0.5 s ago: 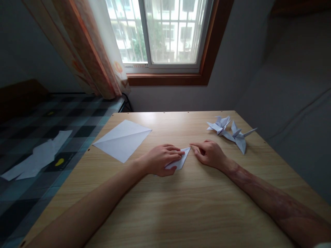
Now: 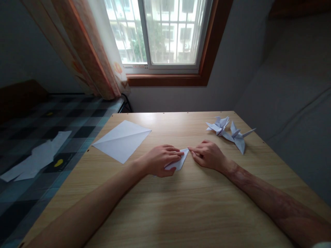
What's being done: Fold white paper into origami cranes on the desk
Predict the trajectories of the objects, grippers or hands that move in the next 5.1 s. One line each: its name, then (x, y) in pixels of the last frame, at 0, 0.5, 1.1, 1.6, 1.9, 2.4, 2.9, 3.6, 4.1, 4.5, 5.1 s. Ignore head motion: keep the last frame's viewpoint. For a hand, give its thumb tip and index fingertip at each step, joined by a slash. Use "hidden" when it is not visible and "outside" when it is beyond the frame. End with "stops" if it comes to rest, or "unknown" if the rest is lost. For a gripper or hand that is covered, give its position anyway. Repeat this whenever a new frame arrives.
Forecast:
partly folded white origami paper: (178, 160) (176, 154) (181, 158) (179, 157) (180, 157) (176, 157) (177, 158) (178, 143) (181, 146) (183, 153) (180, 154)
left hand: (175, 170)/(184, 163) (169, 156)/(170, 159) (181, 160)/(186, 155) (177, 158)/(184, 146) (178, 162)/(183, 145) (170, 150)/(176, 151) (171, 169)/(181, 153) (176, 148)/(178, 148) (170, 141)/(162, 131) (178, 155)/(182, 156) (176, 157)/(179, 155)
right hand: (192, 153)/(187, 150) (193, 158)/(199, 164) (191, 163)/(182, 162) (193, 169)/(180, 170) (195, 173)/(186, 176) (189, 161)/(179, 158) (186, 158)/(178, 153) (189, 151)/(186, 147) (189, 149)/(186, 140) (190, 155)/(186, 156) (190, 161)/(180, 153)

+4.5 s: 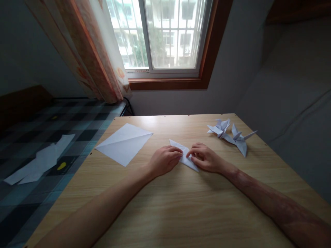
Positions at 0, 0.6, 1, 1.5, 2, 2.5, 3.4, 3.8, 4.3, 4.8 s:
partly folded white origami paper: (185, 156) (182, 156) (181, 156) (181, 158) (182, 157) (181, 159) (181, 162) (182, 161) (178, 154) (179, 160)
left hand: (180, 158)/(184, 158) (178, 160)/(180, 158) (180, 166)/(179, 159) (180, 170)/(178, 161) (178, 161)/(179, 160) (178, 161)/(182, 156) (181, 173)/(172, 166) (182, 177)/(177, 163) (182, 162)/(172, 158) (181, 173)/(180, 156)
right hand: (192, 158)/(187, 159) (192, 164)/(182, 156) (188, 167)/(182, 157) (189, 165)/(182, 157) (190, 169)/(181, 154) (189, 165)/(184, 159) (189, 164)/(186, 159) (189, 159)/(186, 157) (191, 157)/(186, 151) (190, 159)/(184, 155)

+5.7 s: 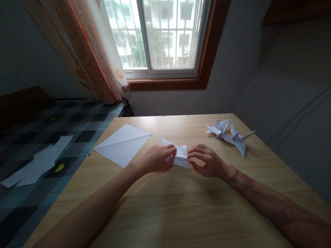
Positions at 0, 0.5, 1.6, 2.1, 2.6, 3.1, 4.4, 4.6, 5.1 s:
left hand: (172, 159)/(174, 159) (172, 154)/(169, 152) (170, 152)/(174, 151) (173, 153)/(178, 152) (174, 155)/(176, 151) (169, 150)/(173, 152) (173, 152)/(175, 152) (174, 152)/(173, 151) (185, 166)/(185, 150)
right hand: (192, 162)/(188, 161) (188, 174)/(176, 162) (184, 177)/(174, 159) (183, 176)/(179, 161) (185, 180)/(178, 162) (186, 183)/(176, 162) (185, 180)/(178, 160) (185, 182)/(176, 159) (185, 186)/(179, 170)

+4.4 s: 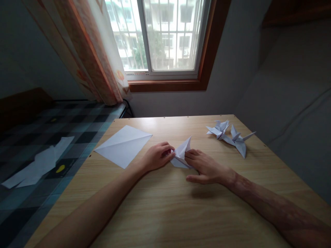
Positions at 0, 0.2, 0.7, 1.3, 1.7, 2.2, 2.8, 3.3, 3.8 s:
partly folded white origami paper: (180, 154) (180, 155) (183, 158) (179, 154) (176, 152) (176, 152) (178, 152) (177, 152) (173, 152)
left hand: (174, 153)/(175, 153) (175, 153)/(174, 152) (186, 167)/(185, 151) (174, 158)/(179, 149) (170, 151)/(170, 150) (166, 152)/(167, 149) (170, 149)/(172, 146) (169, 148)/(173, 142) (167, 142)/(168, 142)
right hand: (186, 181)/(178, 161) (186, 183)/(177, 160) (185, 188)/(180, 171) (184, 187)/(174, 162) (184, 188)/(174, 157) (182, 192)/(175, 159) (186, 172)/(180, 162) (190, 167)/(176, 163) (185, 179)/(171, 169)

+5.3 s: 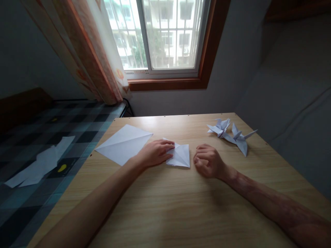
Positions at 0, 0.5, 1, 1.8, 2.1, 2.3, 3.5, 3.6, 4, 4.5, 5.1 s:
left hand: (172, 155)/(177, 149) (172, 157)/(173, 155) (177, 164)/(177, 159) (184, 164)/(179, 161) (180, 155)/(176, 157) (178, 153)/(174, 156) (177, 153)/(177, 153) (179, 156)/(180, 155) (179, 163)/(185, 155) (184, 165)/(184, 156) (183, 164)/(181, 160)
right hand: (195, 160)/(195, 166) (188, 161)/(187, 155) (191, 161)/(183, 157) (187, 158)/(184, 159) (188, 154)/(188, 157) (188, 153)/(190, 155) (188, 151)/(191, 153) (189, 151)/(191, 152) (188, 159)/(179, 155) (190, 161)/(182, 154) (192, 160)/(184, 158)

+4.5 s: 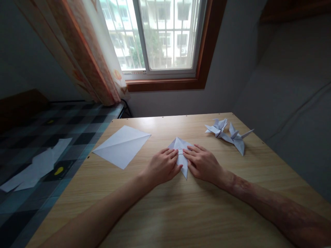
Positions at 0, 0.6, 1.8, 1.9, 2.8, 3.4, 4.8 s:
left hand: (182, 166)/(182, 156) (181, 164)/(179, 160) (181, 161)/(178, 157) (179, 160)/(179, 155) (180, 160)/(179, 158) (172, 155)/(174, 150) (183, 158)/(175, 158)
right hand: (188, 162)/(180, 155) (190, 161)/(182, 159) (193, 165)/(186, 165) (192, 166)/(184, 166) (191, 155)/(184, 147) (188, 160)/(183, 148) (189, 153)/(190, 148)

